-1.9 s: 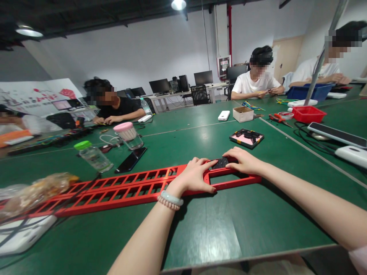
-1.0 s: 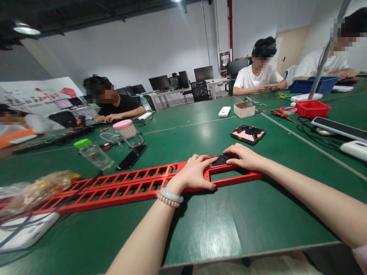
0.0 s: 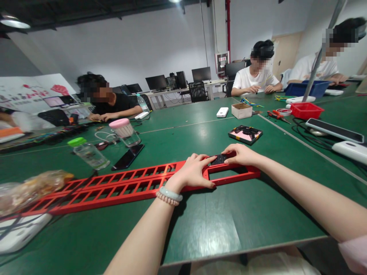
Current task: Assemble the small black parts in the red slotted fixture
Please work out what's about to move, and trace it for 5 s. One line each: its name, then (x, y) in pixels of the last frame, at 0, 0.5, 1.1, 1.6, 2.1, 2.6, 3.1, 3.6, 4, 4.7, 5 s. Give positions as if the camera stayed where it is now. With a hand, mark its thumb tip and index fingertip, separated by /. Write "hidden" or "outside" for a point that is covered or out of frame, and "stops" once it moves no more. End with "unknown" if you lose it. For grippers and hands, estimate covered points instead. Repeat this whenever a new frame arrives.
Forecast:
left hand: (214, 189)/(217, 157) (213, 188)/(216, 156) (212, 184)/(216, 154) (213, 184)/(217, 154) (213, 188)/(216, 156) (215, 190)/(216, 157) (215, 191)/(216, 156) (215, 190)/(216, 156) (215, 190)/(217, 156) (215, 188)/(215, 151) (215, 187)/(214, 149)
right hand: (226, 162)/(222, 156) (224, 162)/(221, 157) (223, 160)/(219, 150) (229, 148)/(225, 144) (235, 133)/(234, 131) (234, 131)/(236, 128) (233, 132)/(237, 128) (233, 132)/(236, 130) (234, 130)/(236, 124) (227, 128)/(229, 124) (227, 149)/(225, 140)

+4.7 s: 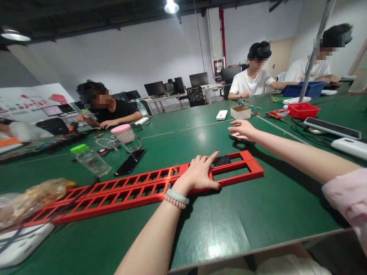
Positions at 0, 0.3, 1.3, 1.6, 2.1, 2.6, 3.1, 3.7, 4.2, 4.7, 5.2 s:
left hand: (220, 189)/(219, 152) (220, 187)/(217, 149) (220, 183)/(216, 150) (221, 184)/(215, 151) (220, 184)/(215, 154) (222, 183)/(216, 154) (222, 183)/(216, 154) (221, 184)/(215, 152) (221, 183)/(216, 155) (222, 183)/(217, 158) (222, 185)/(215, 159)
right hand: (229, 129)/(230, 125) (230, 150)/(228, 141) (229, 148)/(227, 138) (230, 154)/(226, 142) (230, 157)/(226, 146) (231, 159)/(226, 147) (231, 160)/(226, 149) (233, 161)/(229, 154) (232, 160)/(230, 154) (232, 160)/(230, 155) (232, 161)/(231, 157)

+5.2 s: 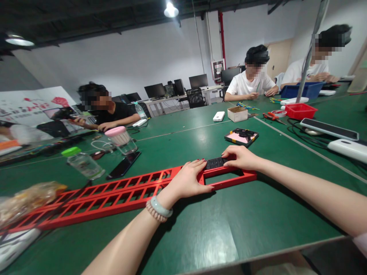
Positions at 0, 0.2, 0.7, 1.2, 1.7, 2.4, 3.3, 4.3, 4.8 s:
right hand: (226, 165)/(224, 161) (225, 165)/(224, 161) (225, 164)/(224, 160) (225, 164)/(224, 160) (225, 164)/(224, 161) (225, 164)/(222, 162) (226, 166)/(220, 162) (227, 156)/(223, 155) (246, 133)/(244, 129)

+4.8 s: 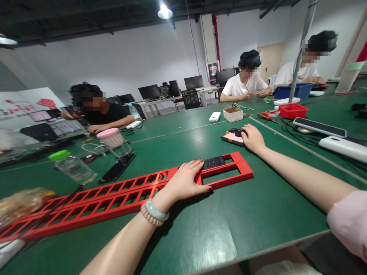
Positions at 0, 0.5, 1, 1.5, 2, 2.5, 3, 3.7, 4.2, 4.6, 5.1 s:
small black rectangular part: hidden hidden hidden hidden hidden hidden (241, 126) (246, 126) (255, 132) (244, 135) (218, 162)
left hand: (211, 189)/(204, 162) (211, 190)/(204, 162) (211, 189)/(205, 162) (210, 189)/(204, 162) (211, 188)/(205, 161) (211, 189)/(205, 162) (211, 190)/(205, 162) (209, 190)/(204, 163) (210, 190)/(204, 164) (210, 190)/(204, 165) (211, 191)/(205, 175)
right hand: (241, 133)/(240, 129) (237, 130)/(233, 128) (235, 138)/(230, 131) (237, 140)/(232, 136) (232, 136)/(230, 136) (234, 135)/(230, 134) (240, 128)/(237, 125) (243, 130)/(242, 122) (251, 137)/(254, 126) (240, 140)/(245, 130) (219, 169)/(213, 156)

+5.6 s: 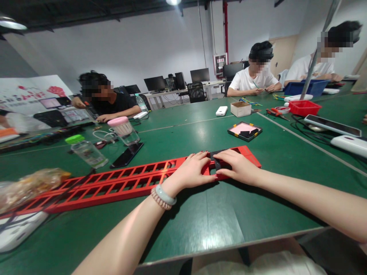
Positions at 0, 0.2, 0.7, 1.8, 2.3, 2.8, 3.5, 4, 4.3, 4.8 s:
right hand: (219, 172)/(213, 159) (218, 174)/(212, 161) (217, 175)/(211, 164) (217, 174)/(212, 168) (217, 173)/(213, 169) (216, 173)/(214, 170) (216, 178)/(214, 171) (231, 144)/(226, 137) (247, 136)/(242, 132) (245, 139)/(238, 133)

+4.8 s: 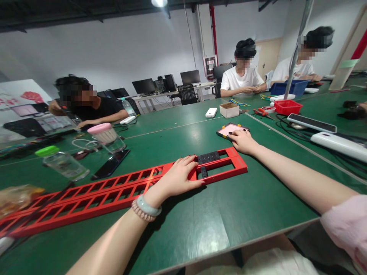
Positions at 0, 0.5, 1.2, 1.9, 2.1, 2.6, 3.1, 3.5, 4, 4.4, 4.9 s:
small black rectangular part: hidden hidden hidden hidden hidden (231, 134) (232, 131) (236, 132) (234, 135) (235, 136) (226, 142)
right hand: (233, 141)/(227, 136) (233, 142)/(228, 136) (233, 143)/(227, 137) (234, 142)/(231, 136) (234, 142)/(231, 137) (233, 142)/(231, 139) (234, 138)/(231, 137) (238, 135)/(238, 133) (234, 132)/(235, 131) (231, 138)/(231, 132) (225, 147)/(222, 133)

